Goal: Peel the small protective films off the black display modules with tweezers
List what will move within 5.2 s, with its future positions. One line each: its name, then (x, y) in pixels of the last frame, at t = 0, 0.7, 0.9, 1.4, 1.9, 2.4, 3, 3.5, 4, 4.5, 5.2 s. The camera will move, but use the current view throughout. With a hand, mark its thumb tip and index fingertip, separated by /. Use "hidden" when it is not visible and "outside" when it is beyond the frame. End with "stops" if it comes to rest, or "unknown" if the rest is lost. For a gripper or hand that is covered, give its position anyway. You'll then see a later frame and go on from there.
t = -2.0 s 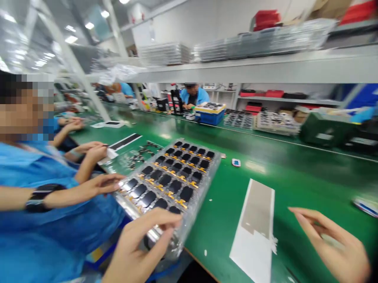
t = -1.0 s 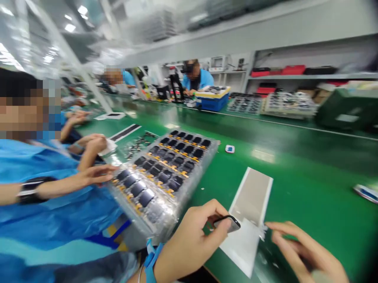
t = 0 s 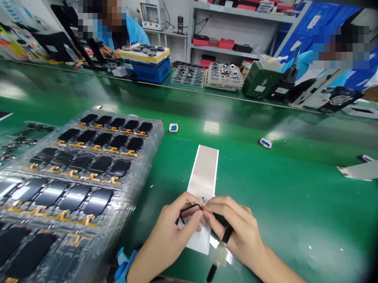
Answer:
black display module with orange flex cable: (190, 211) (196, 221) (193, 218) (184, 207) (187, 211) (188, 211) (187, 214) (193, 235) (181, 217) (183, 212) (185, 213)
black tweezers wrapped with tape: (221, 250) (212, 191) (198, 187) (221, 230) (217, 238) (213, 247) (217, 229) (206, 188) (219, 196) (222, 202) (222, 215)
left hand: (202, 212)/(202, 216) (203, 223)/(207, 231) (201, 220)/(203, 226) (191, 205)/(190, 207) (191, 208)/(193, 211) (196, 210)/(199, 210) (197, 213)/(201, 216) (203, 239)/(203, 240) (184, 210)/(183, 213) (188, 211)/(187, 211) (188, 209)/(188, 210)
right hand: (209, 214)/(204, 213) (199, 193)/(198, 196) (196, 190)/(191, 190) (204, 204)/(199, 204) unknown

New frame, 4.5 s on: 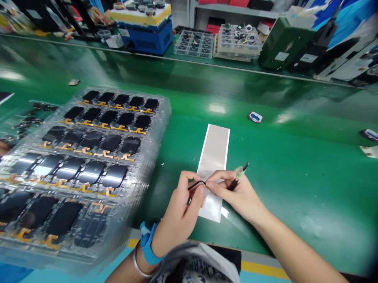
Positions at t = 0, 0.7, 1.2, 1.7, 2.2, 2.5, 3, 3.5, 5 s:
black display module with orange flex cable: (197, 187) (199, 188) (211, 193) (211, 199) hidden hidden hidden hidden (201, 180)
black tweezers wrapped with tape: (237, 178) (237, 190) (279, 162) (240, 170) (243, 170) (244, 170) (252, 170) (241, 172) (242, 172)
left hand: (201, 186)/(200, 187) (202, 185)/(201, 186) (213, 195)/(216, 192) (207, 200)/(212, 199) (206, 198)/(214, 198) (207, 198)/(214, 198) (208, 198)/(216, 196) (211, 198)/(220, 192) (202, 182)/(206, 182)
right hand: (205, 185)/(206, 191) (205, 185)/(207, 190) (261, 160)/(247, 174) (221, 172)/(220, 175) (222, 170)/(221, 176) (223, 170)/(223, 174) (230, 168)/(233, 170) (222, 171)/(223, 177) (224, 174)/(225, 178)

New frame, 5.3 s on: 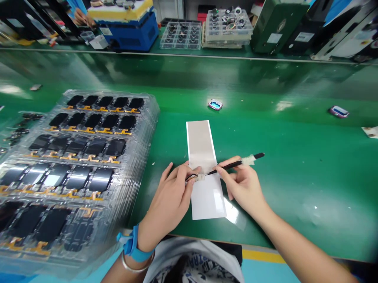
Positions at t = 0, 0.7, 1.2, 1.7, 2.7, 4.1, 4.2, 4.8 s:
black display module with orange flex cable: (192, 176) (190, 173) (196, 184) (192, 184) (194, 186) (199, 190) (205, 194) (222, 212)
black tweezers wrapped with tape: (236, 164) (271, 163) (250, 188) (243, 187) (242, 188) (298, 199) (294, 197) (276, 208)
left hand: (193, 179)/(198, 177) (193, 175)/(195, 173) (194, 179)/(200, 179) (191, 179)/(196, 181) (191, 179)/(196, 182) (207, 188)/(198, 188) (210, 194)/(206, 192) (221, 215)/(226, 213)
right hand: (216, 167)/(219, 169) (244, 165)/(248, 164) (224, 182)/(229, 183) (218, 183)/(225, 182) (220, 183)/(225, 183) (268, 185)/(275, 187) (265, 186)/(270, 188) (248, 201)/(248, 200)

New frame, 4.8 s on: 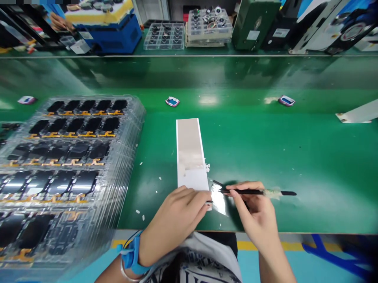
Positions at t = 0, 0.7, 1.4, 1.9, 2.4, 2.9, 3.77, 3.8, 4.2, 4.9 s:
black display module with orange flex cable: (208, 203) (211, 197) (189, 188) (179, 183) (174, 176) (177, 176) (174, 180) (174, 180) (200, 125) (198, 100)
black tweezers wrapped with tape: (257, 193) (250, 183) (267, 205) (246, 202) (241, 197) (241, 202) (251, 192) (256, 191) (231, 128) (226, 126)
left hand: (207, 206)/(211, 203) (207, 201)/(212, 200) (201, 187)/(208, 183) (192, 183)/(200, 159) (191, 183)/(196, 156) (190, 181)/(197, 157) (188, 181)/(197, 161) (188, 181)/(196, 160) (173, 176)/(174, 154) (159, 186)/(162, 196)
right hand: (233, 190)/(233, 189) (226, 180)/(226, 182) (232, 192)/(246, 196) (211, 190)/(221, 191) (209, 186)/(217, 187) (209, 189)/(218, 189) (233, 183)/(226, 182) (228, 181)/(221, 179) (205, 129)/(210, 135) (217, 127)/(220, 132)

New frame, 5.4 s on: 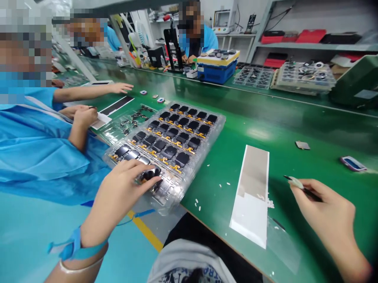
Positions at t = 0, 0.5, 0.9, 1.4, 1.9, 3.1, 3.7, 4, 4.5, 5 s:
black display module with orange flex cable: (150, 175) (191, 187) (250, 195) (245, 196) stops
black tweezers wrapped with tape: (303, 189) (321, 205) (283, 228) (265, 227) (259, 226) (276, 186) (286, 196) (283, 196) (284, 196) (281, 212)
left hand: (160, 174)/(155, 168) (190, 191)/(208, 169) (253, 195)/(250, 195) (256, 198)/(256, 202) (252, 200)/(256, 201) (251, 200)/(251, 201) (252, 199)/(250, 198) (248, 197)/(248, 197) (249, 197)/(246, 201) (249, 196)/(247, 196)
right hand: (287, 185)/(293, 185) (296, 191)/(293, 196) (265, 205)/(266, 197) (262, 204)/(260, 195) (262, 203)/(255, 195) (249, 184)/(249, 190) (259, 197)/(255, 204) (255, 195)/(254, 204) (252, 195)/(253, 204) (252, 198)/(254, 204)

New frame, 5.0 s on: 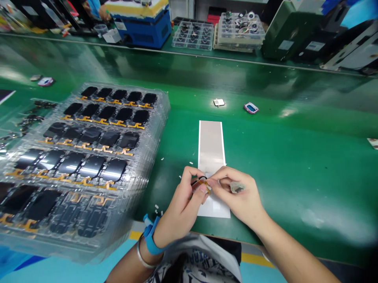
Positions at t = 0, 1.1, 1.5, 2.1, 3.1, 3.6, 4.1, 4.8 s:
black display module with orange flex cable: (201, 184) (199, 183) (201, 182) (200, 187) (210, 201) (212, 198) (207, 183) (209, 183)
black tweezers wrapped with tape: (234, 186) (233, 191) (232, 188) (274, 161) (247, 166) (236, 167) (276, 198) (271, 199)
left hand: (204, 182)/(203, 182) (201, 178)/(202, 179) (202, 180)/(202, 178) (206, 181)/(201, 178) (213, 204)/(220, 196) (206, 199)/(214, 193) (206, 178)/(207, 179) (206, 178)/(210, 179)
right hand: (207, 183)/(210, 188) (205, 183)/(213, 190) (206, 182)/(213, 189) (256, 162)/(243, 177) (222, 169)/(223, 170) (215, 168)/(220, 170) (244, 189)/(255, 190) (239, 188)/(251, 190)

